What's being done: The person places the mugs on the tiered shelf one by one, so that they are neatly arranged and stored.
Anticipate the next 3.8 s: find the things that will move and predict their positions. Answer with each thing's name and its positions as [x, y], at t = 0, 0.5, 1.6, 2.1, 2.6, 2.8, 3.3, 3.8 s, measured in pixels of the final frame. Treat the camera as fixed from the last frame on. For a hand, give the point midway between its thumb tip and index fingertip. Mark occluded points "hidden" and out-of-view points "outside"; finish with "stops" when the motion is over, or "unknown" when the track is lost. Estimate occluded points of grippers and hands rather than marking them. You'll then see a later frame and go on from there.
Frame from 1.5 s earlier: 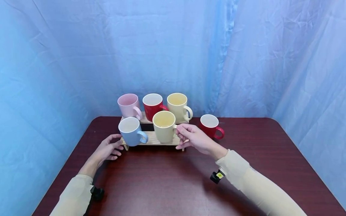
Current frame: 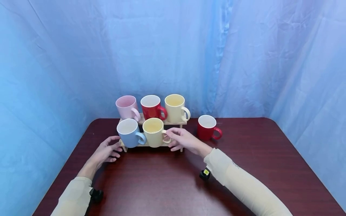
red mug with white interior: [206, 128] [206, 128] [206, 128] [207, 129] [208, 134] [206, 136] [192, 135] hidden
right hand: [169, 134] [198, 124] [221, 134] [216, 136] [219, 140] [219, 142] [209, 142] unknown

